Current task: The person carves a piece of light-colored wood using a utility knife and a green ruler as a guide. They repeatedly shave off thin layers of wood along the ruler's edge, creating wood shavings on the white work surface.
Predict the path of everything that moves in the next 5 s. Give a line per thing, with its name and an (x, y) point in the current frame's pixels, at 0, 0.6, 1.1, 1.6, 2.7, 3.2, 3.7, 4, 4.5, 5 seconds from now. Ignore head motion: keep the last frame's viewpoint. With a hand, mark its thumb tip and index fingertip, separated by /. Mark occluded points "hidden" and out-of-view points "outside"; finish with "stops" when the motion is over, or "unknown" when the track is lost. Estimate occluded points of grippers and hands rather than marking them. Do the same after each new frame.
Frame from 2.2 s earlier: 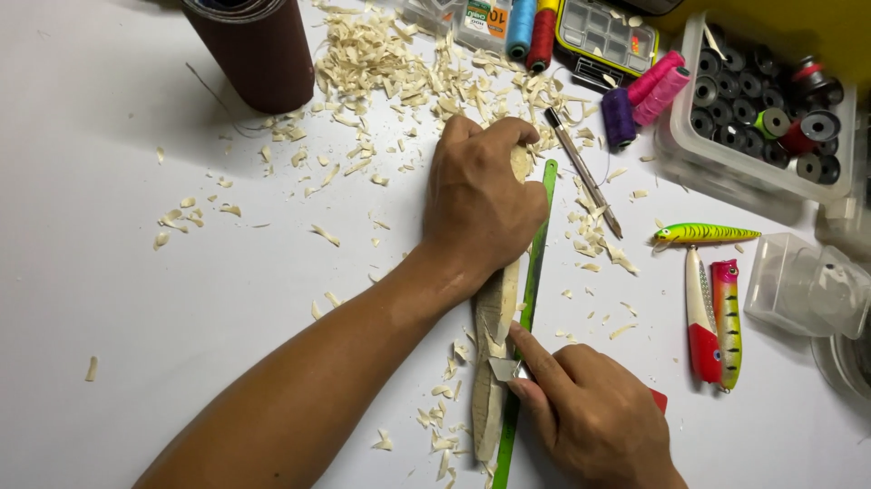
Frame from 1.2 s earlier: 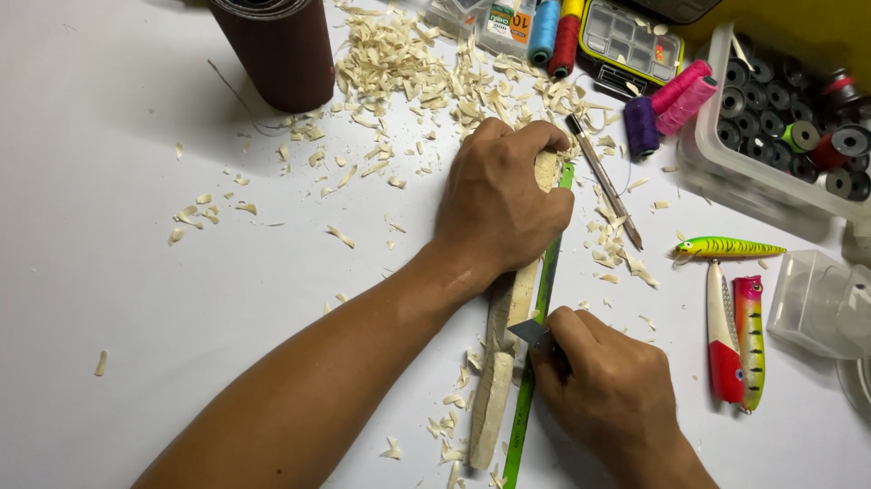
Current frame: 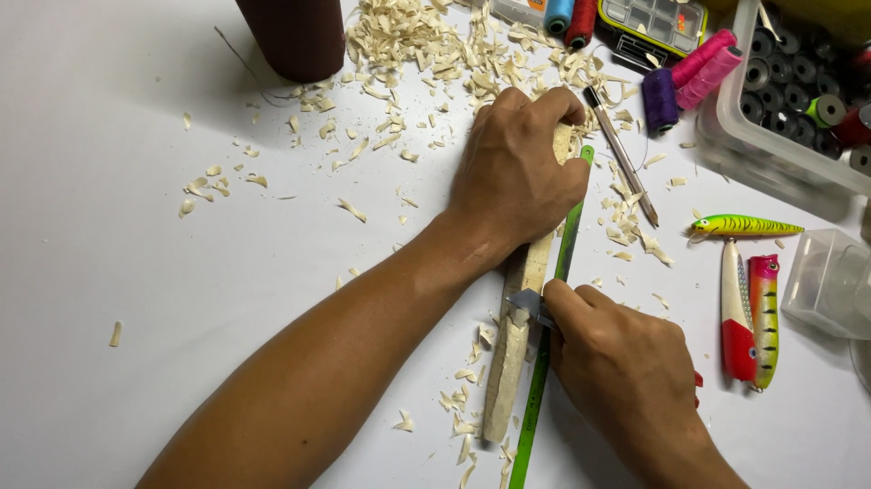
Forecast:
red-handled utility knife: (557, 319) (555, 339) (556, 320) (556, 323) (559, 335) (616, 331) (592, 329) (571, 314) (568, 318) (564, 326)
left hand: (569, 161)/(577, 118) (566, 162)/(576, 118) (569, 164)/(581, 117) (567, 163)/(578, 118) (564, 165)/(578, 117) (561, 168)/(593, 117) (561, 164)/(587, 137) stops
right hand: (571, 316)/(570, 322) (577, 327)/(573, 343) (582, 314)/(574, 330) (582, 320)/(570, 329) (595, 328)/(576, 341) (551, 351)/(600, 326) (591, 320)/(604, 336) (577, 311)/(586, 323) (577, 319)/(586, 332) (592, 337)/(587, 341)

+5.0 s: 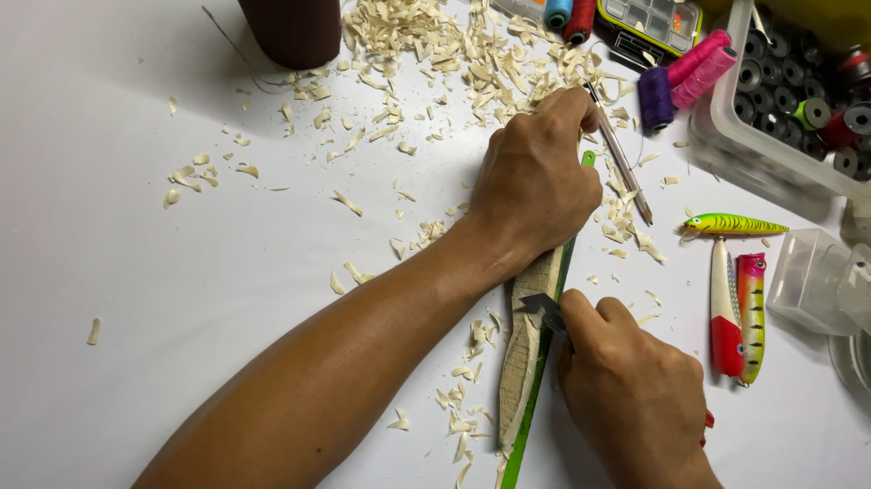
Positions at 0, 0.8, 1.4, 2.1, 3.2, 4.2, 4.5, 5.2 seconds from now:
right hand: (589, 336)/(585, 340) (590, 344)/(577, 350) (602, 327)/(593, 339) (607, 340)/(583, 347) (601, 345)/(580, 350) (603, 346)/(579, 352) (601, 340)/(583, 359) (590, 342)/(575, 356)

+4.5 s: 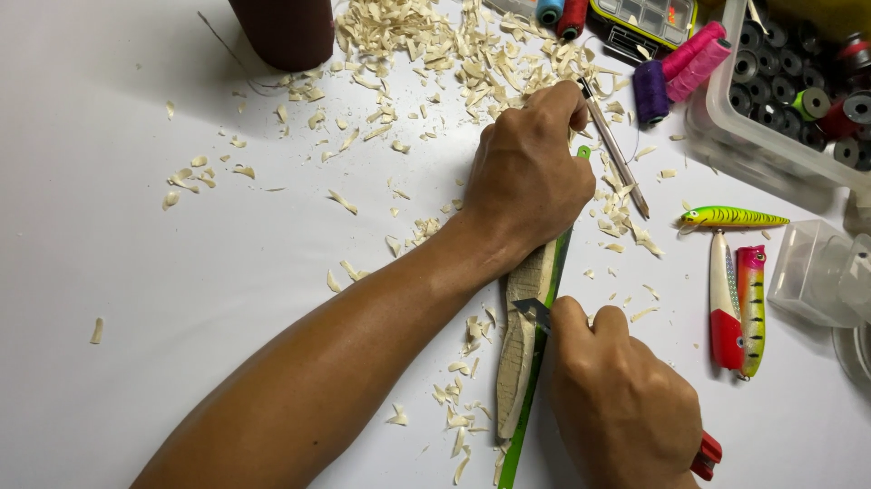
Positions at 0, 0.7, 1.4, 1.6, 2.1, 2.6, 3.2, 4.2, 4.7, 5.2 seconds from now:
red-handled utility knife: (553, 327) (551, 329) (598, 331) (589, 323) (561, 327) (541, 310) (537, 310) (534, 319) stops
left hand: (557, 157)/(569, 133) (560, 159)/(575, 134) (583, 150)/(593, 112) (589, 138)/(602, 96) (582, 151)/(599, 112) (577, 168)/(588, 143) (576, 170)/(591, 143) (579, 169)/(592, 143) stops
right hand: (599, 333)/(581, 352) (588, 336)/(573, 349) (562, 349)/(565, 309) (555, 336)/(554, 291) (563, 322)/(567, 347) (539, 297)/(567, 342) (540, 300)/(562, 347) (538, 303)/(564, 348) (536, 307)/(568, 354) (532, 313)/(567, 353)

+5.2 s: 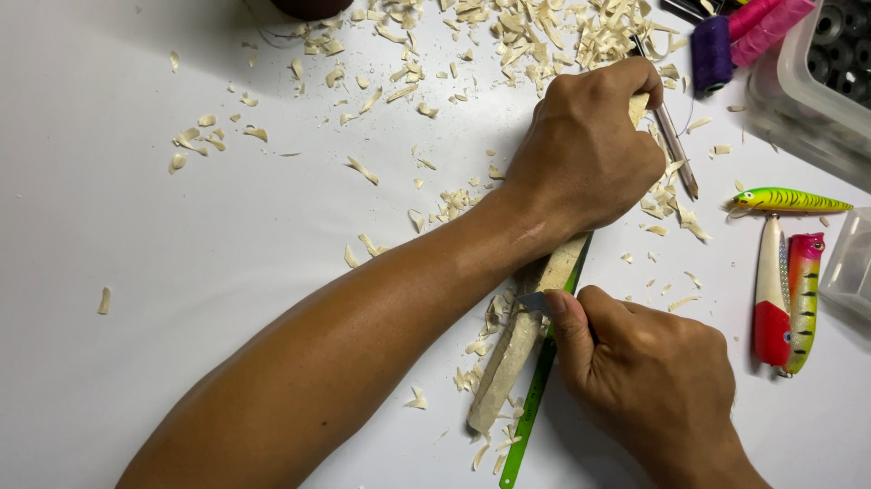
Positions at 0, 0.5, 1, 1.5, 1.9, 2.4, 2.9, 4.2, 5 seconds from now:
red-handled utility knife: (561, 310) (563, 321) (583, 347) (588, 368) (582, 358) (584, 355) (591, 362) (619, 324) (580, 319)
left hand: (626, 148)/(651, 113) (623, 147)/(649, 114) (627, 141)/(651, 111) (624, 139)/(650, 108) (617, 142)/(646, 112) (615, 143)/(642, 113) (617, 142)/(643, 116) (653, 132)/(678, 98) (655, 124)/(696, 98)
right hand: (562, 301)/(597, 345) (554, 310)/(602, 355) (556, 310)/(606, 358) (575, 366)/(580, 350) (556, 354)/(576, 344) (553, 348)/(580, 344) (567, 356)/(586, 358) (630, 319)/(624, 352) (578, 317)/(574, 315)

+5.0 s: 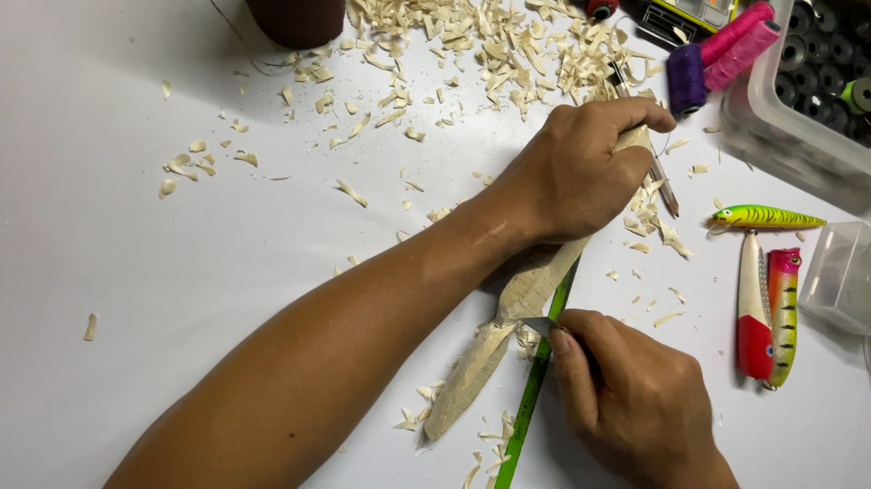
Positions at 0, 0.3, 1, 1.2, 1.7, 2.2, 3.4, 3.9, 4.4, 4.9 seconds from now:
light-colored carved wood piece: (538, 281) (539, 280) (540, 266) (542, 265) (547, 272) (553, 284) (549, 303) stops
left hand: (634, 149)/(673, 124) (635, 152)/(683, 133) (662, 105)/(673, 115) (688, 129)/(666, 124) (644, 145)/(649, 119) (655, 135)/(656, 141) (638, 182)/(647, 161) (638, 185)/(649, 164) stops
right hand: (565, 336)/(561, 333) (552, 341)/(551, 340) (555, 341)/(551, 340) (555, 339)/(552, 340) (553, 337)/(567, 370) (564, 337)/(575, 371) (552, 344)/(590, 375) (552, 347)/(593, 380) (560, 356)/(600, 385) (556, 349)/(583, 383)

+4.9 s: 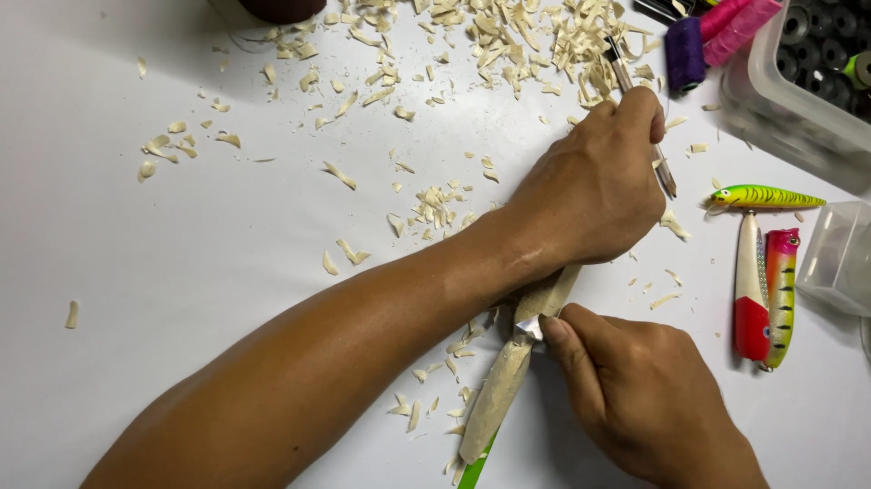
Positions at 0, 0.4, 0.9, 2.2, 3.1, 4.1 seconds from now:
light-colored carved wood piece: (546, 292) (545, 293) (548, 291) (570, 264) (562, 186) (559, 191)
red-handled utility knife: (554, 333) (559, 343) (567, 343) (561, 325) (583, 228) (570, 239)
left hand: (631, 168)/(648, 146) (628, 170)/(645, 143) (631, 158)/(644, 140) (696, 132)/(683, 93) (680, 56)/outside (642, 75)/(658, 36)
right hand: (552, 334)/(578, 367) (537, 334)/(580, 366) (570, 348)/(568, 355) (574, 326)/(570, 342) (579, 221)/(600, 252) (566, 229)/(601, 261)

